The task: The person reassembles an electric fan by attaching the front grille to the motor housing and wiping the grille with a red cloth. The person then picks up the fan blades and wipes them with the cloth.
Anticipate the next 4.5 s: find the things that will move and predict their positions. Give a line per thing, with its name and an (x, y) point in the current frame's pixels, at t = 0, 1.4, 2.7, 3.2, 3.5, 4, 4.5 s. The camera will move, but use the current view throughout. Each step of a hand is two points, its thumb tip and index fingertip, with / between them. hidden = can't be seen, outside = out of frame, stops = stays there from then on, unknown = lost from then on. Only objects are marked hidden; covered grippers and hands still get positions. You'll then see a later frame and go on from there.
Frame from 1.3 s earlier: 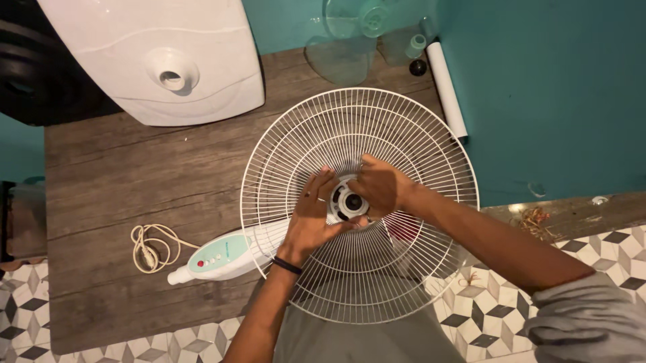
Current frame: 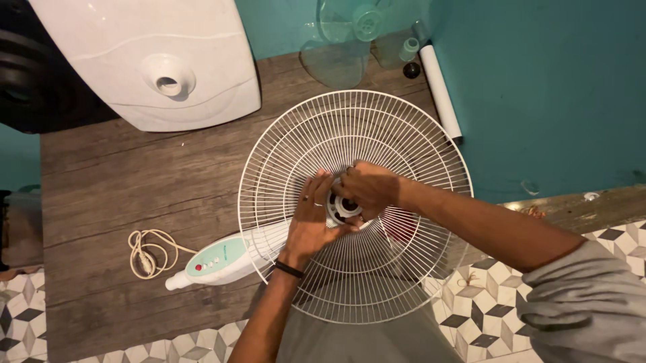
red cloth: (400, 225) (400, 225) (400, 225) (400, 206) (434, 200) (367, 187) (317, 221)
white plastic locking nut: (348, 205) (353, 194) (385, 196) stops
left hand: (357, 233)/(330, 179) (355, 218)/(332, 182) (254, 209)/(235, 199) (251, 204)/(231, 187) (303, 211)/(291, 186) (339, 233)/(318, 198) (307, 230)/(298, 213)
right hand: (347, 222)/(347, 185) (337, 221)/(358, 190) (447, 211)/(472, 178) (429, 215)/(430, 211) (446, 212)/(452, 210) (371, 213)/(372, 196) (357, 238)/(366, 201)

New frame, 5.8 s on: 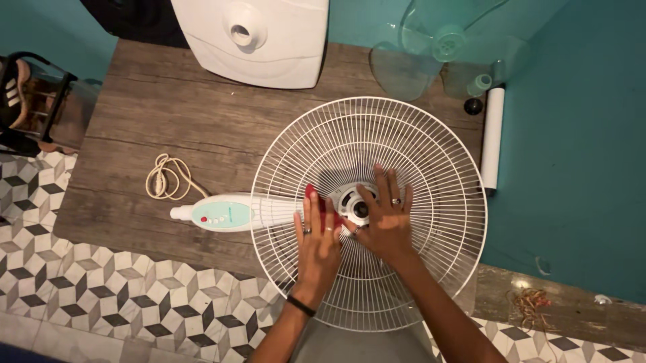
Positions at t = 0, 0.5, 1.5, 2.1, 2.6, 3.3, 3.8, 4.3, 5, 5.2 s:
white wire fan grille: (367, 213) (365, 210) (361, 211) (358, 211) (356, 210) (360, 209) (362, 211) (359, 206) stops
red cloth: (319, 204) (333, 154) (334, 158) (338, 143) (331, 120) (406, 130) (283, 183) (345, 269) (415, 141) (416, 149)
left hand: (337, 227)/(326, 200) (335, 162)/(331, 139) (330, 166)/(332, 151) (335, 141)/(339, 136) (331, 123)/(331, 116) (385, 149)/(406, 134) (289, 205)/(289, 182) (337, 294)/(343, 285) (416, 129)/(415, 115) (435, 180)/(436, 154)
right hand: (343, 217)/(363, 186) (340, 219)/(359, 186) (341, 225)/(355, 188) (341, 224)/(353, 187) (339, 225)/(350, 186) (343, 220)/(353, 186) (342, 224)/(352, 188) (473, 200)/(509, 180) (482, 205)/(457, 201) (485, 205)/(458, 205)

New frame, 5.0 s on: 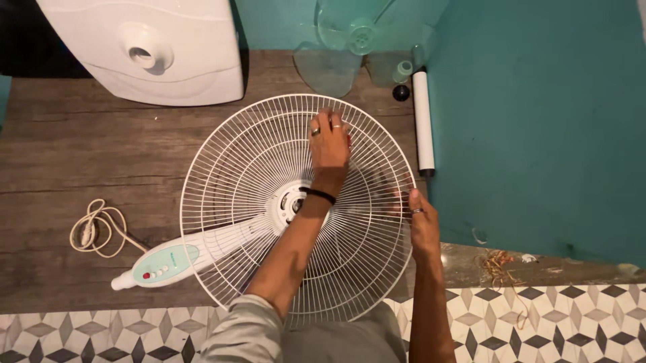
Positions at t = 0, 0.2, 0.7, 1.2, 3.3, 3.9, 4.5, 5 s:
red cloth: (347, 140) (349, 148) (353, 169) (338, 197) (268, 254) (274, 213) (288, 199) (313, 203)
left hand: (344, 129)/(341, 116) (370, 174)/(365, 150) (350, 182)/(353, 160) (341, 206)/(352, 183) (295, 255)/(301, 239) (281, 222)/(281, 214) (284, 199)/(288, 193) (336, 219)/(337, 214)
right hand: (415, 191)/(395, 190) (416, 190)/(395, 194) (412, 189)/(394, 189) (410, 191)/(397, 184) (408, 198)/(406, 183) stops

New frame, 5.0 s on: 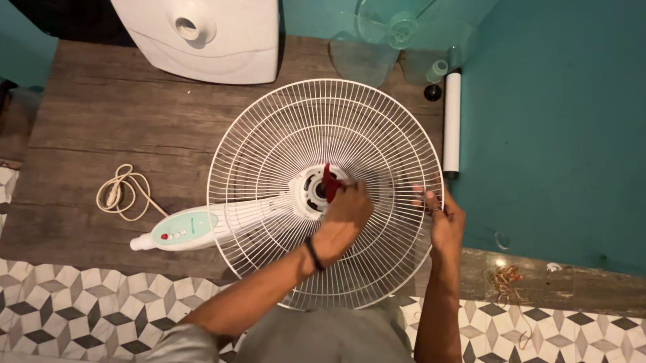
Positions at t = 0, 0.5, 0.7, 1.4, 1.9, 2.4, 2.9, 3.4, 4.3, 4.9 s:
red cloth: (331, 185) (299, 179) (276, 202) (311, 201) (293, 197) (281, 179) (285, 152) (259, 142) (261, 135) (273, 129)
left hand: (352, 202)/(353, 197) (297, 186)/(297, 176) (310, 197)/(311, 173) (320, 201)/(320, 186) (287, 208)/(292, 188) (281, 192)/(277, 164) (281, 159)/(284, 140) (263, 157)/(262, 126) (272, 151)/(272, 137) (272, 142)/(278, 132)

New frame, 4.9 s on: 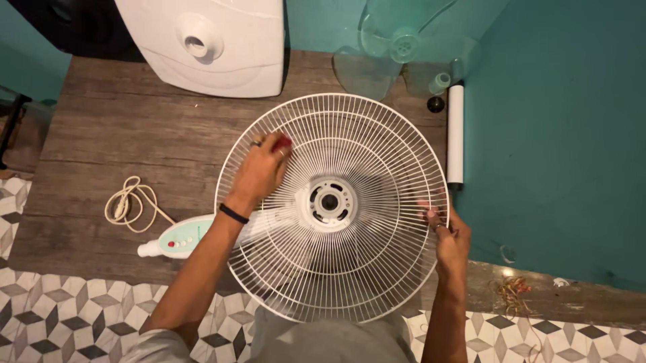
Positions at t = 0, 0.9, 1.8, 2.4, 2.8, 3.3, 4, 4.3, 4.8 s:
red cloth: (282, 145) (299, 128) (323, 119) (335, 142) (355, 140) (390, 132) (397, 159) (342, 159) hidden
left hand: (281, 158)/(287, 148) (305, 140)/(310, 128) (328, 122)/(329, 118) (342, 132)/(342, 126) (363, 135)/(358, 130) (386, 135)/(387, 127) (399, 152)/(398, 147) (396, 160)/(394, 157) (409, 170)/(411, 166)
right hand: (430, 214)/(438, 192) (428, 212)/(425, 201) (426, 210)/(421, 203) (424, 207)/(418, 204) (425, 205)/(421, 196) (427, 204)/(426, 192) (427, 196)/(430, 185) (429, 195)/(427, 188) (437, 196)/(422, 202)

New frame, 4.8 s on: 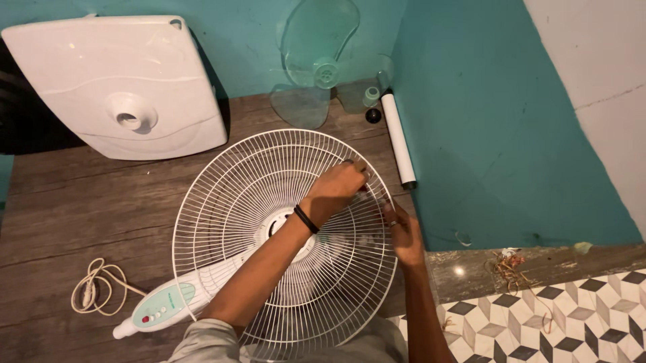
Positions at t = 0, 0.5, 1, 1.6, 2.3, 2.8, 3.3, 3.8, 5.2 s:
white wire fan grille: (285, 239) (285, 241) (284, 239) (286, 239) (292, 239) (293, 238) (299, 234) stops
red cloth: hidden hidden hidden (385, 239) (367, 305) (334, 293) (311, 340) (273, 326) (252, 288)
left hand: (357, 187)/(358, 182) (372, 198)/(375, 195) (364, 210)/(367, 200) (375, 244)/(378, 231) (372, 291)/(370, 284) (331, 307)/(343, 294) (309, 330)/(312, 318) (268, 326)/(280, 322) (234, 271)/(229, 260)
right hand: (388, 205)/(380, 213) (393, 208)/(380, 209) (393, 208)/(379, 216) (398, 206)/(382, 221) (397, 211)/(383, 211) (392, 209)/(383, 207) (394, 210)/(390, 197) (394, 211)/(391, 198) (394, 216)/(396, 196)

